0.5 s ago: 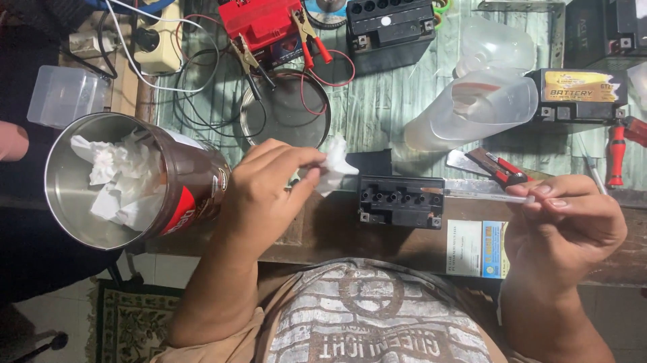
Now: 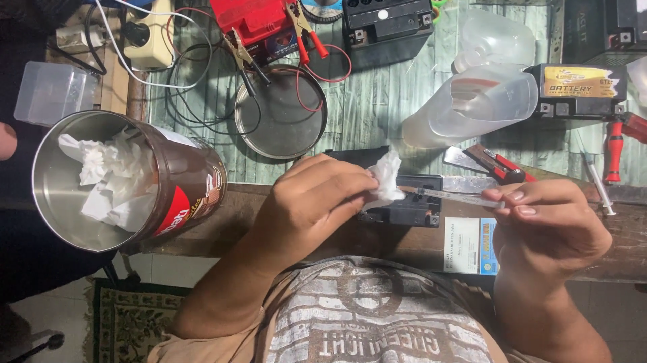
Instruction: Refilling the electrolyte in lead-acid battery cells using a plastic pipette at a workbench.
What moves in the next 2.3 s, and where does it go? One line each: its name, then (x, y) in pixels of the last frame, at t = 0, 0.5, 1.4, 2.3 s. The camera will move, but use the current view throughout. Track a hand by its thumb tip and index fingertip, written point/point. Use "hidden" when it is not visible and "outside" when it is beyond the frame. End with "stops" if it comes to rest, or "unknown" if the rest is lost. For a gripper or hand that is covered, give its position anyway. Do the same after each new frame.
crumpled white tissue: (384, 179) (361, 183) (269, 131) (269, 131)
thin clear plastic syringe: (457, 198) (460, 201) (408, 198) (395, 204)
left hand: (366, 195)/(370, 184) (349, 187)/(362, 170) (373, 211)/(367, 188) (371, 199)/(371, 194)
right hand: (500, 220)/(523, 214) (508, 213)/(535, 216) (455, 211)/(471, 210) (418, 215)/(426, 209)

